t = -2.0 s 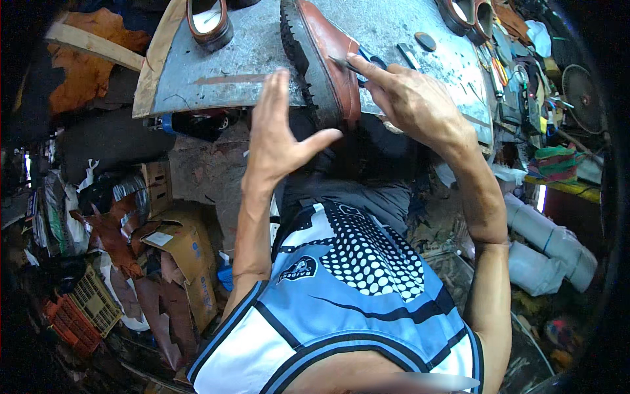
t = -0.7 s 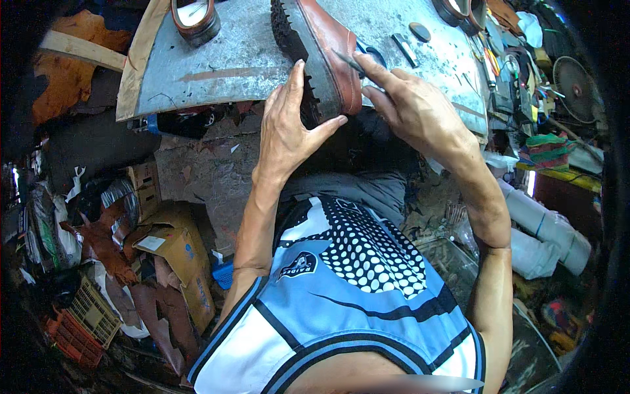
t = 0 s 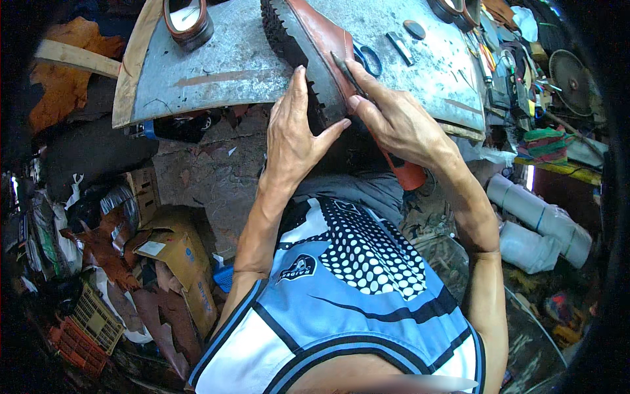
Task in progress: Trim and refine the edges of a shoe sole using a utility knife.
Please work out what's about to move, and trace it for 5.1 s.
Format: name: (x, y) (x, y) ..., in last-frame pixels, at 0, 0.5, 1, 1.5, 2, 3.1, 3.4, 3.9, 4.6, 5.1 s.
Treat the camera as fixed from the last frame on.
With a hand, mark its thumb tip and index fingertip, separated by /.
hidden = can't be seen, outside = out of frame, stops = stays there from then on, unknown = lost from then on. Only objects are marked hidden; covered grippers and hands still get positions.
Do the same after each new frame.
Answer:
orange-handled trimming tool: (380, 133) (378, 136) (379, 132) (384, 136) (379, 133) (381, 133) (379, 131) (382, 135) (387, 147) (387, 151)
right hand: (355, 100)/(352, 63) (353, 101)/(350, 63) (352, 98)/(350, 61) (361, 106)/(358, 69) (352, 98)/(350, 60) (355, 103)/(351, 66) (351, 96)/(347, 61) (355, 102)/(345, 62) (361, 121)/(356, 78) (366, 128)/(356, 82)

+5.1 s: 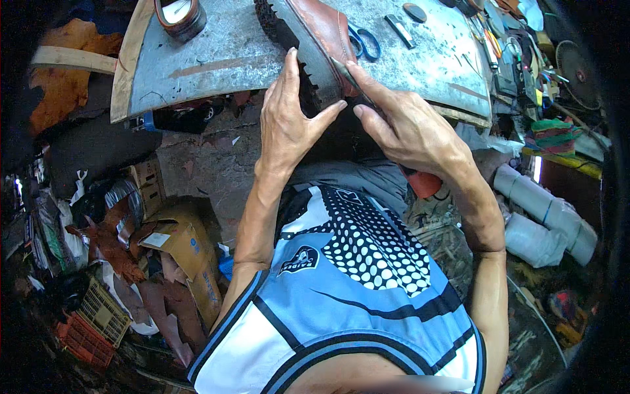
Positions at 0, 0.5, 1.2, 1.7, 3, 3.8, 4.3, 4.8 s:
orange-handled trimming tool: (389, 137) (388, 131) (384, 117) (389, 127) (389, 141) (385, 136) (387, 132) (388, 126)
right hand: (366, 112)/(355, 65) (358, 103)/(353, 59) (345, 74)/(337, 44) (357, 95)/(352, 56) (362, 118)/(359, 69) (359, 109)/(356, 64) (358, 104)/(354, 60) (357, 97)/(352, 55)

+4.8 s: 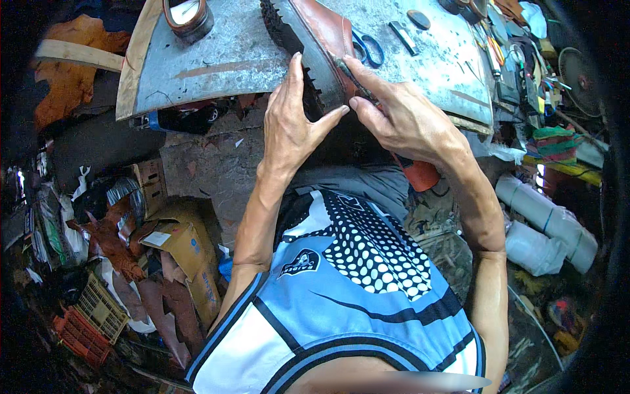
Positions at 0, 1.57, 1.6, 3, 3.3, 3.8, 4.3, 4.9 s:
orange-handled trimming tool: (389, 131) (388, 84) (389, 83) (368, 146) (364, 147) (360, 150) stops
left hand: (343, 112)/(295, 55) (345, 110)/(297, 52) (345, 110)/(297, 53) (332, 107)/(282, 52) stops
right hand: (359, 102)/(355, 60) (340, 47)/(326, 21) (341, 44)/(328, 19) (348, 135)/(353, 82) (344, 137)/(352, 83) (341, 141)/(347, 91) stops

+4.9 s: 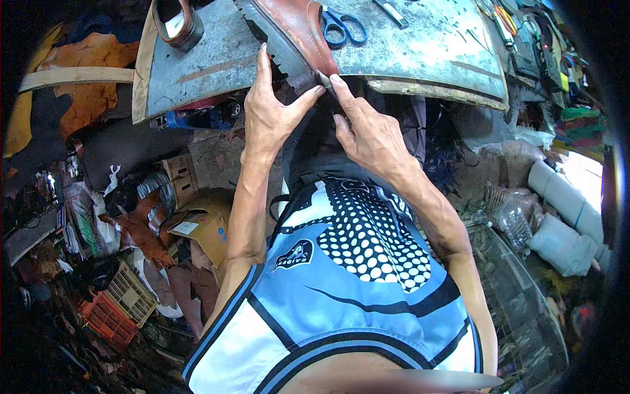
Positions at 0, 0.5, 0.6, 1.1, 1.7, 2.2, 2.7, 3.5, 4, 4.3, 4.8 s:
brown leather shoe with black sole: (288, 27) (288, 25) (287, 25) (290, 26) (289, 27) (305, 20) (277, 32) (291, 27) stops
orange-handled trimming tool: (354, 130) (355, 125) (354, 123) (360, 127) (356, 125) (357, 119) (354, 128) (373, 144) (376, 146) (357, 150) (351, 161)
left hand: (321, 91)/(266, 47) (321, 90)/(264, 44) (320, 90)/(264, 44) (326, 89)/(267, 43) (324, 92)/(265, 45) (311, 71)/(310, 61) (262, 66)/(264, 60) (321, 77)/(313, 66) (256, 68)/(255, 76) (306, 113)/(306, 97) (317, 107)/(333, 101)
right hand: (337, 122)/(336, 75) (336, 115)/(337, 72) (336, 114)/(337, 71) (345, 118)/(344, 77) (340, 118)/(341, 72) (345, 126)/(353, 81) (344, 131)/(360, 85) (360, 137)/(369, 98) (362, 138)/(371, 98) (343, 149)/(345, 106) (333, 159)/(334, 115)

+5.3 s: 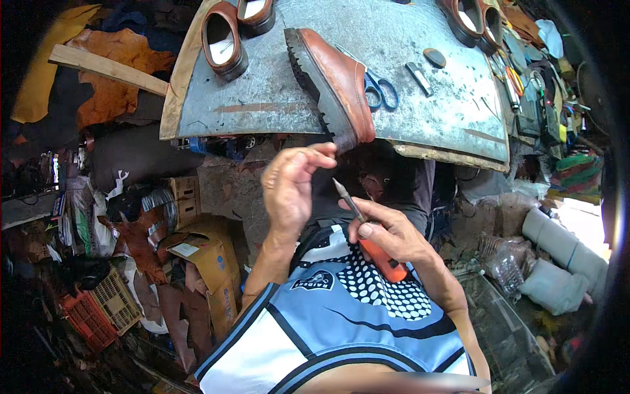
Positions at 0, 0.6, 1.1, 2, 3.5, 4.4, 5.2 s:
brown leather shoe with black sole: (332, 87) (329, 86) (332, 90) (321, 87) outside outside outside
orange-handled trimming tool: (374, 244) (385, 105) (382, 114) (447, 87) (478, 116) stops
small black lighter: (419, 79) (419, 79) (419, 79) (419, 79) outside hidden hidden
left hand: (295, 157)/(317, 160) (348, 118)/(307, 84) (327, 79)/(294, 57) (305, 65)/(275, 65) outside outside outside
right hand: (358, 231)/(345, 202) (348, 81)/(346, 49) (349, 83)/(346, 53) (442, 99)/(453, 65) outside outside outside

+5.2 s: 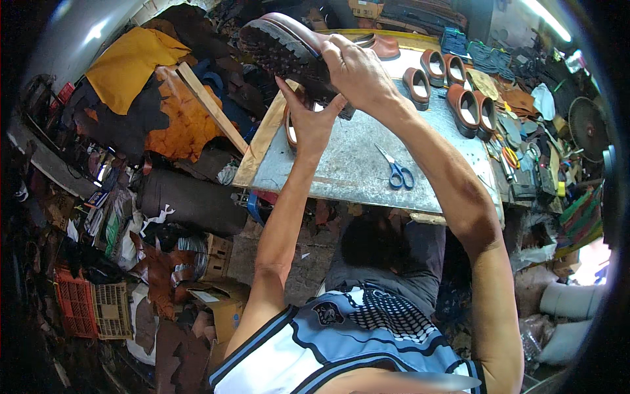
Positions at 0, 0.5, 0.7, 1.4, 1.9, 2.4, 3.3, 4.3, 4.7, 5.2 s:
brown leather shoe with black sole: (293, 59) (296, 58) (298, 59) (308, 63) (322, 105) (337, 106) (336, 104) (381, 119) (365, 125) (372, 117)
small black lighter: hidden hidden hidden (360, 73) (395, 60) (400, 65) (401, 68) (424, 148) (428, 174) (431, 126)
right hand: (325, 48)/(325, 48) (325, 39)/(327, 45) (324, 37)/(325, 40) (336, 67)/(353, 62) (395, 57)/(390, 55) (402, 62)/(397, 60) (401, 69)/(395, 62) (423, 152)/(412, 142) (428, 157)/(414, 156) (415, 113)/(415, 121)

